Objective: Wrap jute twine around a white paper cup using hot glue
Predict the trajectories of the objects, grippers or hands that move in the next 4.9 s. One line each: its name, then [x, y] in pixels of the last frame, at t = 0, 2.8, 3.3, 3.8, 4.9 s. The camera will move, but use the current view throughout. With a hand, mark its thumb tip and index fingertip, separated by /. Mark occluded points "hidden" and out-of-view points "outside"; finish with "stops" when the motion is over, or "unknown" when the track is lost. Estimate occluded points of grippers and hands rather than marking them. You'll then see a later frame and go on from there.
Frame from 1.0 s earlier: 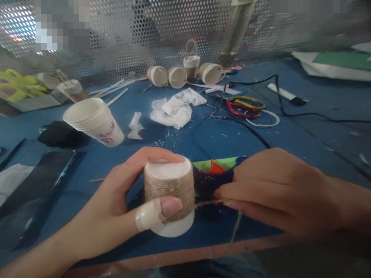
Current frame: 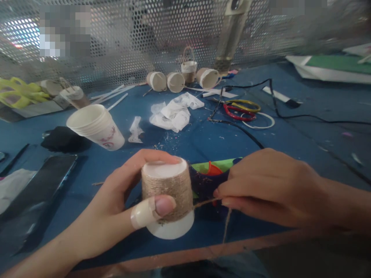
twine-wrapped white paper cup: [168, 198] [173, 198] [176, 201] stops
jute twine strand: [220, 199] hidden [219, 208] hidden [218, 209]
left hand: [170, 194]/[178, 166] [175, 210]/[186, 170] [184, 220]/[192, 178] [187, 219]/[193, 180] [187, 227]/[191, 184]

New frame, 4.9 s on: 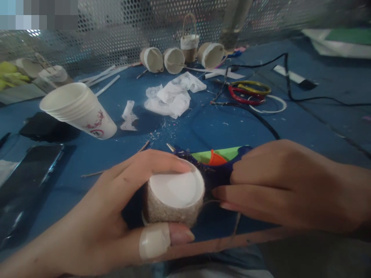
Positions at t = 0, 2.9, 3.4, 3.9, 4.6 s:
twine-wrapped white paper cup: [174, 197] [167, 191] [174, 194] stops
left hand: [186, 225]/[191, 176] [170, 210]/[185, 166] [187, 218]/[191, 176] [194, 228]/[191, 177] [196, 231]/[192, 179]

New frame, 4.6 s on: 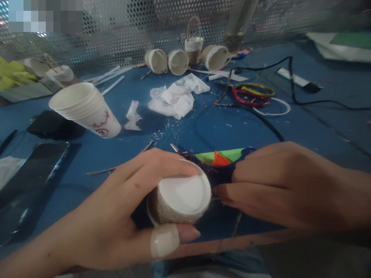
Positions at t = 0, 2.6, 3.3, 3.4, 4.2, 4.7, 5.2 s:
twine-wrapped white paper cup: [180, 195] [175, 187] [179, 192] stops
jute twine strand: [223, 200] [222, 199] [237, 219] stops
left hand: [200, 230]/[198, 178] [190, 207]/[192, 164] [198, 214]/[197, 176] [198, 217]/[198, 176] [195, 216]/[197, 175] [198, 226]/[196, 175] [197, 227]/[198, 179]
right hand: [230, 191]/[244, 208] [238, 197]/[236, 204] [228, 195]/[236, 206] [228, 192]/[238, 206] [230, 193]/[242, 207] [227, 190]/[242, 205] [223, 187]/[249, 206]

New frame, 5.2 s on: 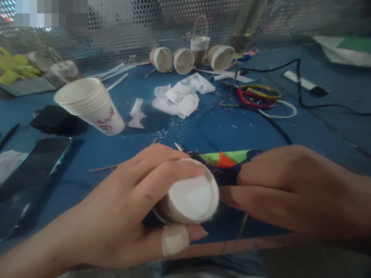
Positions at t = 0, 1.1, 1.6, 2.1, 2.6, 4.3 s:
twine-wrapped white paper cup: [188, 193] [192, 196] [188, 190] [182, 186] [177, 193] [174, 191]
left hand: [204, 229]/[205, 180] [205, 232]/[203, 184] [209, 224]/[205, 176] [205, 215]/[199, 171] [187, 203]/[197, 159] [190, 189]/[190, 157]
right hand: [230, 188]/[255, 208] [223, 179]/[258, 206] [223, 183]/[262, 207] unknown

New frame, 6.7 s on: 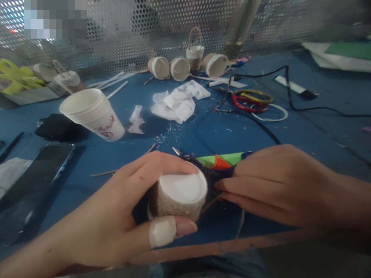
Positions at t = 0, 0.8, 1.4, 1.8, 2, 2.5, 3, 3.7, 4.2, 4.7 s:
twine-wrapped white paper cup: [179, 196] [165, 180] [168, 191] [170, 200] [173, 211] [139, 170] [142, 157] [146, 154] [153, 162] [159, 163]
jute twine strand: [221, 195] [222, 191] [223, 200] [222, 204] [221, 207] [200, 212] [186, 207] [190, 206] [198, 210] [203, 216]
dark blue hot glue gun: [220, 174] [220, 174] [220, 174] [220, 174] [220, 174] [220, 174] [220, 174] [292, 168] [288, 199] [290, 214]
left hand: [195, 218]/[197, 180] [172, 156]/[173, 150] [163, 155]/[178, 148] [165, 156]/[186, 157] [166, 165]/[190, 165] [134, 133]/[156, 128] [128, 123]/[148, 119] [145, 120]/[150, 120] [148, 126]/[161, 123] [163, 134]/[163, 125]
right hand: [224, 188]/[236, 196] [230, 185]/[237, 199] [235, 191]/[228, 199] [231, 190]/[232, 202] [229, 189]/[235, 205] [228, 166]/[215, 169] [244, 173]/[213, 169] [241, 170]/[259, 175] [243, 177]/[273, 190] [240, 182]/[272, 196]

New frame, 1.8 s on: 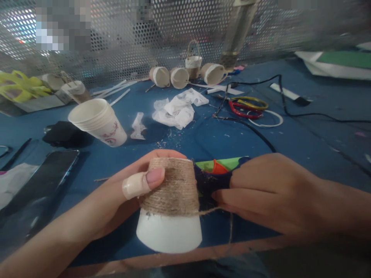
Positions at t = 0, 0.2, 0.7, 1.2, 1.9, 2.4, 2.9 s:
twine-wrapped white paper cup: [170, 203] [173, 213] [143, 175] [144, 163] [148, 160] [155, 167] [160, 168]
jute twine strand: [220, 208] [219, 210] [197, 213] [185, 209] [189, 209] [196, 212] [201, 218]
dark blue hot glue gun: [217, 181] [217, 181] [217, 181] [217, 181] [279, 172] [277, 200] [279, 213]
left hand: [166, 162]/[185, 163] [167, 171]/[189, 170] [139, 143]/[157, 136] [133, 133]/[150, 127] [148, 131]/[151, 127] [151, 137]/[162, 131] [163, 143]/[164, 133]
right hand: [228, 194]/[230, 206] [226, 193]/[233, 209] [225, 171]/[213, 173] [241, 177]/[212, 174] [237, 174]/[253, 180] [239, 182]/[267, 193] [236, 186]/[266, 199]

